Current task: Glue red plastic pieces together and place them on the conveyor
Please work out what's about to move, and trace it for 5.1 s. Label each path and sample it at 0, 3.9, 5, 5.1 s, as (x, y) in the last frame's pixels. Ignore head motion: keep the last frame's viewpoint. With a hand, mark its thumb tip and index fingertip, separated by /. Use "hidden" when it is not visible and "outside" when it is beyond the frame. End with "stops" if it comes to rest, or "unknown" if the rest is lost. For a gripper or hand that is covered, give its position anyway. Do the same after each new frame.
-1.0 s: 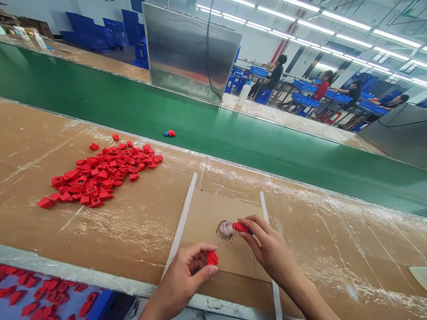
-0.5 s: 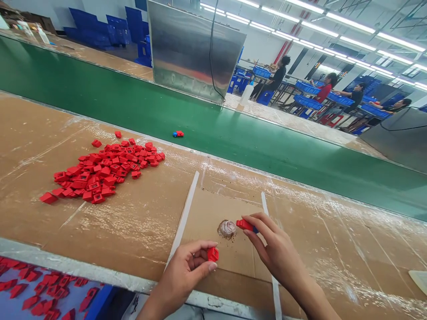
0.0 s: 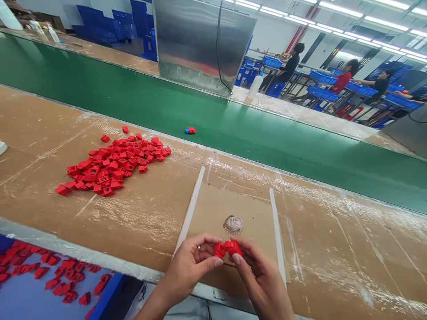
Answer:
red plastic part with blue end: (191, 131) (267, 166) (255, 222) (255, 221)
right hand: (236, 257)/(230, 242) (262, 169)/(260, 163) (254, 225)/(246, 218) (254, 226)/(245, 219)

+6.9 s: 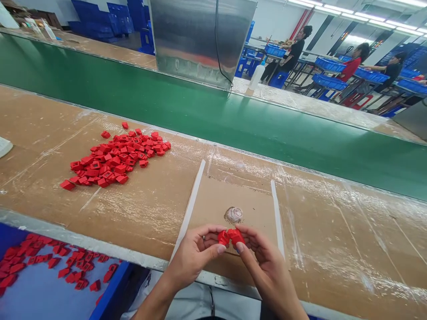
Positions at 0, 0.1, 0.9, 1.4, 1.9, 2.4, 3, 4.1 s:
red plastic part with blue end: (236, 236) (235, 237) (231, 246) (237, 241) (237, 243) (235, 246) (235, 249) (241, 246)
small red plastic piece: (223, 238) (224, 238) (223, 243) (228, 240) (226, 243) (226, 246) (226, 250) (234, 247)
left hand: (228, 246)/(229, 231) (228, 247)/(229, 232) (224, 250)/(232, 242) (231, 247)/(230, 232) (230, 249)/(233, 248) (227, 252)/(230, 259) (232, 260)/(232, 260) (230, 257)/(234, 243)
right hand: (238, 244)/(235, 228) (238, 245)/(235, 229) (234, 251)/(227, 243) (240, 247)/(236, 235) (239, 248)/(233, 240) (237, 252)/(229, 244) (239, 254)/(232, 248) (249, 250)/(245, 244)

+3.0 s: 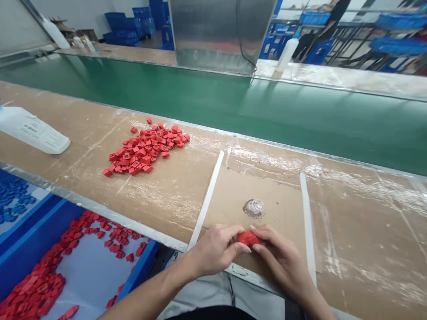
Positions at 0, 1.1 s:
small red plastic piece: (244, 238) (252, 237)
left hand: (250, 248)/(250, 249) (248, 245)/(253, 233)
right hand: (258, 244)/(251, 238) (269, 241)/(264, 235)

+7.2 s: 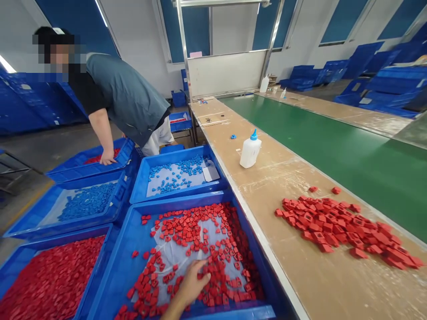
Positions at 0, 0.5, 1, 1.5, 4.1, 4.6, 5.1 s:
handful of red plastic pieces: hidden hidden hidden hidden (219, 288) (223, 288) (227, 266)
left hand: (206, 270)/(205, 259) (194, 228)/(189, 223) (215, 269)/(214, 263) (206, 289)/(200, 272) (218, 276)/(216, 273) (217, 268)/(220, 273) (225, 257)/(224, 256)

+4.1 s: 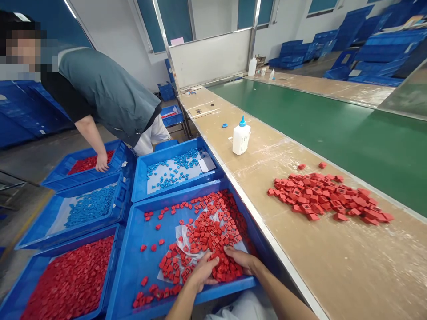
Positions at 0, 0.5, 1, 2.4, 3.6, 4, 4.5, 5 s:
handful of red plastic pieces: (223, 265) (227, 265) (229, 246) (357, 196) hidden hidden hidden hidden
left hand: (221, 255)/(219, 253) (220, 249)/(223, 253) (226, 238)/(226, 237) (356, 200)/(373, 198) (205, 245)/(199, 231) (212, 237)/(207, 224) (204, 265)/(203, 251) (201, 270)/(199, 266)
right hand: (221, 246)/(218, 252) (222, 245)/(220, 250) (225, 240)/(226, 241) (378, 205)/(365, 198) (232, 249)/(233, 234) (220, 237)/(219, 226) (227, 247)/(230, 240) (228, 252)/(232, 244)

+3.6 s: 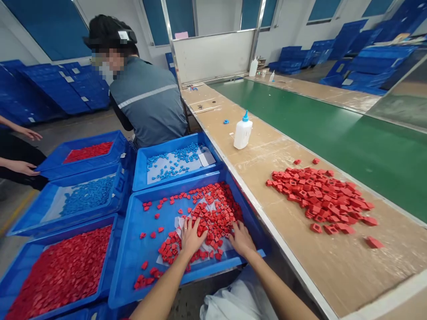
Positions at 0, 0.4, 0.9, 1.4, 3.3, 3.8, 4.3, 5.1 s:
left hand: (204, 231)/(199, 219) (211, 225)/(206, 213) (203, 249)/(202, 237) (200, 254)/(197, 251) (201, 241)/(203, 243) (206, 240)/(205, 237) (210, 240)/(210, 235) (220, 236)/(222, 232)
right hand: (230, 235)/(231, 222) (219, 225)/(218, 215) (225, 233)/(227, 228) (226, 238)/(229, 232) unknown

